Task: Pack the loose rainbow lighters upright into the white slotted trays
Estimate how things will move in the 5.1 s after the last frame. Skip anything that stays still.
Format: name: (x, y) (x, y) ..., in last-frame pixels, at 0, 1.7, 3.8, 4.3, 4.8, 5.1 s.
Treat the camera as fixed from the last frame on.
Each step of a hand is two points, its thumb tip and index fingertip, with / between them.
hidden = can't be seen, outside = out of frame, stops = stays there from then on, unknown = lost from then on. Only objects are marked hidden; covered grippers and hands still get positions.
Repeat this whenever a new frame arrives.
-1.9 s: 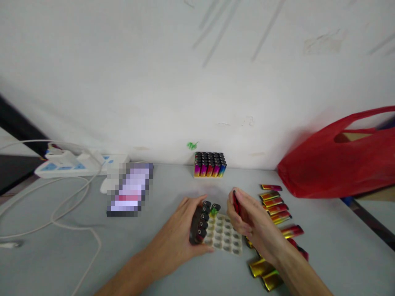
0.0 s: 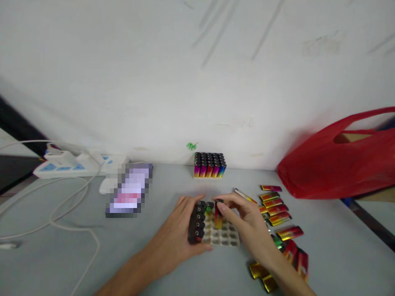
red and gold lighter: (218, 215) (209, 213) stops
silver and gold lighter: (244, 197) (241, 195) (240, 196) (239, 198) (235, 193) (235, 195)
right hand: (218, 204)/(214, 204) (240, 198)/(241, 193) (241, 198)/(242, 195) (241, 196)/(241, 197) (232, 193)/(233, 193) (230, 195)/(232, 195)

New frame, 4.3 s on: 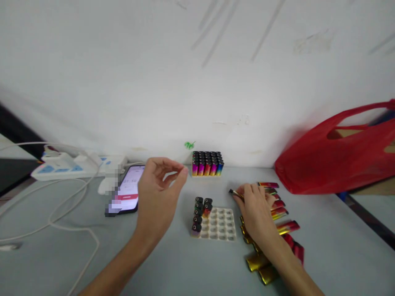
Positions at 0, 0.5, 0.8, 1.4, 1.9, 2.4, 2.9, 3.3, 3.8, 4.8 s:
silver and gold lighter: (236, 195) (231, 191) (231, 192) (231, 193) (241, 189) (244, 194) (245, 196) (245, 196) (244, 194) (209, 219)
left hand: (190, 169)/(176, 167) (192, 186)/(179, 181) (191, 190)/(179, 181) (195, 192)/(182, 186) (189, 186)/(188, 181) (195, 188)/(194, 185) (197, 194)/(196, 193) (190, 183)/(187, 198) (192, 191)/(192, 196) (200, 246)/(212, 194)
right hand: (238, 193)/(238, 194) (229, 191)/(230, 190) (227, 192)/(229, 192) (228, 192)/(229, 192) (234, 187)/(231, 188) (241, 182)/(246, 206) (240, 186)/(250, 209) (241, 186)/(250, 208) (244, 180)/(239, 198) (208, 226)/(201, 215)

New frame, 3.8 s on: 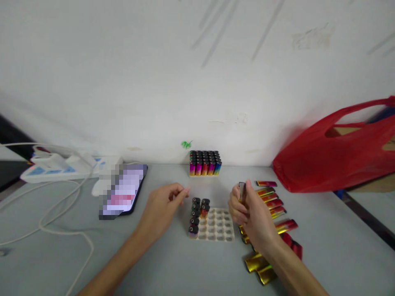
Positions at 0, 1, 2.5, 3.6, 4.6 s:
silver and gold lighter: (242, 193) (206, 219) (204, 218) stops
purple and gold lighter: (266, 183) (266, 183) (223, 195) (235, 189) (240, 198)
left hand: (189, 191)/(189, 196) (198, 248)/(210, 194) (199, 248)/(211, 199) stops
right hand: (242, 180)/(237, 198) (206, 227)/(198, 216) (227, 197)/(224, 199) (235, 183)/(228, 199) (236, 185)/(243, 210)

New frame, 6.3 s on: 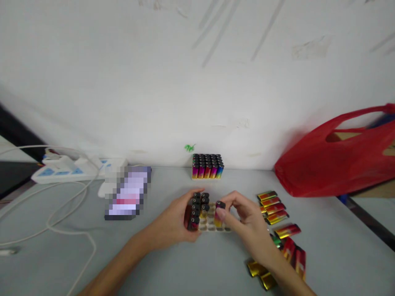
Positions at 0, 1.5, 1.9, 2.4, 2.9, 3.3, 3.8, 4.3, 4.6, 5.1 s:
purple and gold lighter: (219, 214) (204, 219) stops
green and gold lighter: (267, 195) (233, 194) (230, 194) (234, 203) (237, 204) (239, 202) (241, 202) (221, 226) (209, 231) (207, 229)
right hand: (216, 208)/(219, 213) (236, 198)/(229, 199) (232, 198)/(223, 191) (231, 189)/(227, 209) (234, 190)/(241, 217) (237, 189)/(244, 216) (237, 190)/(243, 214) (214, 218)/(207, 224) (203, 238)/(198, 234) (205, 237)/(200, 228)

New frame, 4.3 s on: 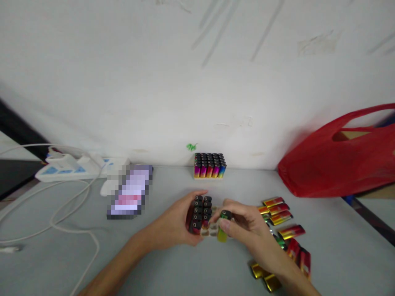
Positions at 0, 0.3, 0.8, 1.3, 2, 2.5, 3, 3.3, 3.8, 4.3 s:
green and gold lighter: (224, 226) (212, 230) (210, 229) stops
red and gold lighter: (260, 210) (260, 210) (260, 210) (253, 206) (245, 202) (242, 189) (244, 188) (244, 188) (243, 189) (242, 190)
left hand: (204, 243)/(210, 194) (205, 244)/(209, 195) (205, 243)/(210, 195) (205, 244)/(211, 197) (207, 246)/(209, 191) (155, 165)/(153, 153) (152, 173)/(140, 150) (166, 182)/(165, 173) (170, 191)/(163, 185) (169, 188)/(170, 176)
right hand: (217, 218)/(210, 224) (206, 238)/(201, 233) (208, 237)/(203, 228) (245, 209)/(240, 206) (239, 202)/(242, 202) (240, 190)/(238, 191) stops

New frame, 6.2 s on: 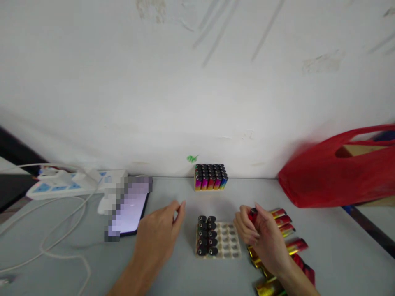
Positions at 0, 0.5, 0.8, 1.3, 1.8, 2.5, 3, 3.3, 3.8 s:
red and gold lighter: (252, 216) (253, 218) (253, 219) (254, 217) (256, 217) (225, 219) (221, 221) stops
left hand: (183, 205)/(179, 215) (184, 207)/(187, 207) (190, 208)/(194, 208) (190, 215)/(196, 216) (194, 218)/(200, 206) (210, 273)/(208, 204) (209, 271)/(208, 203) (206, 264)/(208, 204) (205, 260)/(207, 203)
right hand: (253, 202)/(253, 231) (254, 205)/(253, 233) (253, 205)/(256, 236) (253, 204)/(259, 232) (251, 209)/(261, 232) (227, 221)/(220, 214) (222, 225)/(215, 214) (232, 217)/(226, 210) (258, 214)/(260, 207)

